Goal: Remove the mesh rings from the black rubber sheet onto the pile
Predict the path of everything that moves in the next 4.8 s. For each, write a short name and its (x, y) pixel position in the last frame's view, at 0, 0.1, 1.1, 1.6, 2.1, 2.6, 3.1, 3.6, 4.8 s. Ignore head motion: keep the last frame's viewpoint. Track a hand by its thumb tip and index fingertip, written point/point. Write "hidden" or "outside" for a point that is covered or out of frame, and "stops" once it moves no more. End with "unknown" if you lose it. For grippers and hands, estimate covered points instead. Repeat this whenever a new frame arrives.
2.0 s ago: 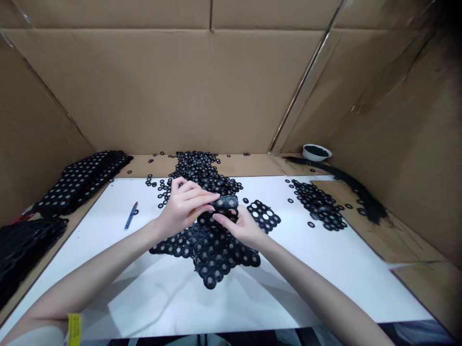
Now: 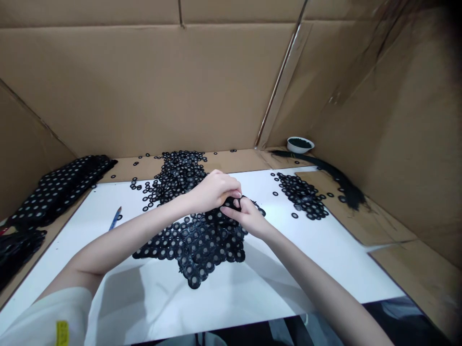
black perforated rubber sheet: (215, 229) (216, 228) (221, 226) (230, 224) (236, 222) (232, 226) (231, 227) (231, 228) (240, 217)
left hand: (240, 192)/(236, 201) (241, 191)/(237, 200) (254, 185)/(252, 189) (257, 162)/(256, 167) (265, 156)/(267, 155) (247, 194)/(252, 183) (249, 188)/(250, 183) (250, 184)/(255, 182) (265, 176)/(266, 184)
right hand: (220, 207)/(240, 209) (221, 207)/(242, 209) (233, 207)/(229, 198) (247, 200)/(242, 192) (255, 195)/(249, 188) (258, 190)/(248, 187) (268, 186)/(245, 191) (249, 197)/(241, 192) (289, 177)/(271, 167)

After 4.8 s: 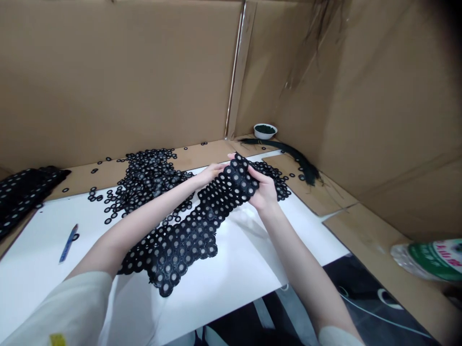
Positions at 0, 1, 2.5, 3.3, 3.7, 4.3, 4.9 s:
black perforated rubber sheet: (208, 213) (217, 210) (205, 218) (205, 218) (205, 212) (203, 216) (200, 218)
left hand: (228, 167)/(232, 175) (204, 189)/(217, 200) (217, 190)/(217, 187) (220, 187)/(217, 185) (203, 176)/(204, 190) (201, 191)/(204, 186) (207, 192)/(205, 197)
right hand: (247, 166)/(232, 158) (240, 165)/(212, 175) (203, 204)/(204, 186) (206, 197)/(206, 183) (207, 203)/(205, 185) (205, 218)/(202, 195) (210, 203)/(199, 196)

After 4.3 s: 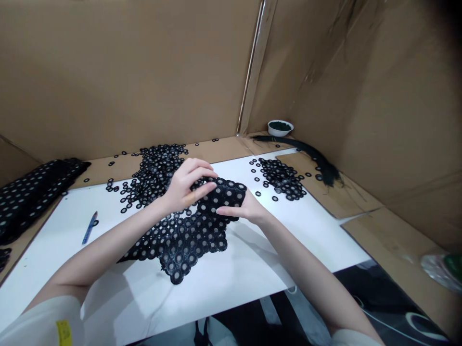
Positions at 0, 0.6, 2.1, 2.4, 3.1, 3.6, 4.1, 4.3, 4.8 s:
black perforated rubber sheet: (215, 210) (212, 212) (213, 207) (212, 214) (211, 218) (213, 219) (209, 220) (208, 220) (204, 231)
small black rubber ring: hidden hidden (200, 156) (205, 159) (219, 165) (237, 191) (242, 165) (262, 166) hidden
left hand: (214, 185)/(217, 180) (220, 186)/(217, 191) (201, 150)/(209, 158) (222, 192)/(228, 185) (219, 161)/(225, 165) (235, 189)/(240, 193) (248, 160)/(246, 164) (268, 163)/(267, 166) (224, 230)/(251, 201)
right hand: (217, 212)/(214, 189) (223, 197)/(212, 190) (216, 197)/(209, 196) (217, 194)/(208, 190) (211, 201)/(204, 196) (211, 199)/(207, 197) (202, 224)/(189, 219) (202, 225)/(189, 221) (203, 212)/(200, 198)

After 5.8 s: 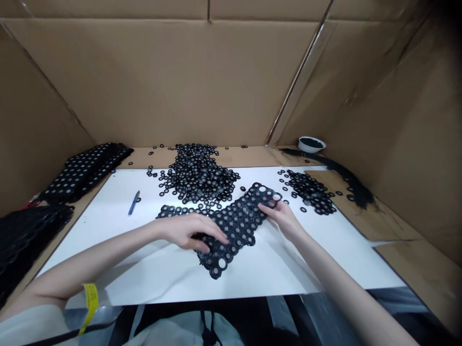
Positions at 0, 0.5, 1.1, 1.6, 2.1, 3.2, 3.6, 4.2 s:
black perforated rubber sheet: (238, 226) (231, 230) (224, 227) (232, 219) stops
black perforated rubber sheet: (186, 216) (187, 223) (173, 222) (118, 206) (210, 224) (245, 218) (253, 217) (256, 221)
left hand: (210, 248)/(226, 242) (180, 219)/(182, 206) (170, 205)/(162, 204) (132, 184)/(129, 179) (184, 251)/(185, 236) (262, 187)/(265, 176) (266, 167)/(262, 177) (278, 185)/(278, 184)
right hand: (259, 203)/(260, 199) (240, 211)/(238, 197) (233, 219)/(232, 202) (210, 241)/(204, 235) (250, 184)/(232, 185) (252, 189)/(248, 184) (255, 193)/(249, 187) (260, 189)/(255, 186)

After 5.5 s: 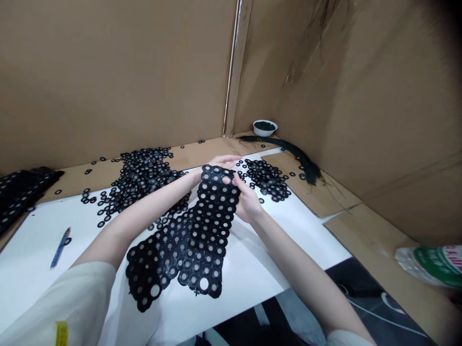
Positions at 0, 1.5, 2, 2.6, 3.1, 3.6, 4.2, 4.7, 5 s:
black perforated rubber sheet: (211, 229) (207, 201) (203, 195) (194, 200) (168, 212) (182, 226) (194, 239) (200, 250) (203, 271)
left hand: (237, 160)/(239, 157) (209, 160)/(211, 153) (203, 152)/(204, 146) (191, 154)/(191, 148) (167, 155)/(167, 149) (190, 178)/(191, 174) (211, 264)/(214, 247) (209, 293)/(220, 272) (197, 292)/(212, 273)
right hand: (233, 171)/(213, 178) (229, 174)/(201, 188) (227, 176)/(200, 188) (219, 182)/(191, 196) (177, 268)/(176, 247) (185, 273)/(180, 265) (193, 270)/(199, 270) (197, 308)/(198, 296) (219, 340)/(247, 326)

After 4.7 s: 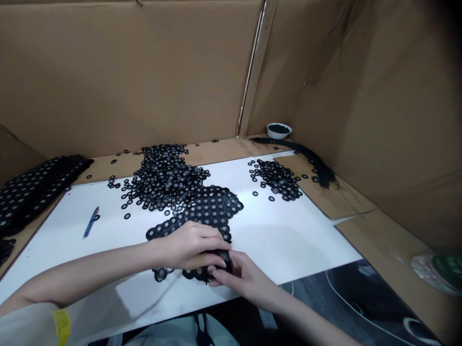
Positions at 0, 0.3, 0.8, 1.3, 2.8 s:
black perforated rubber sheet: (215, 231) (216, 251) (215, 248) (216, 243) (200, 236)
left hand: (222, 266)/(232, 251) (210, 267)/(224, 254) (200, 207)/(206, 205) (203, 186)/(203, 185) (182, 177)/(186, 175)
right hand: (212, 276)/(211, 270) (230, 305)/(255, 300) (214, 194)/(214, 186) (214, 190)/(215, 184) (204, 185)/(195, 185)

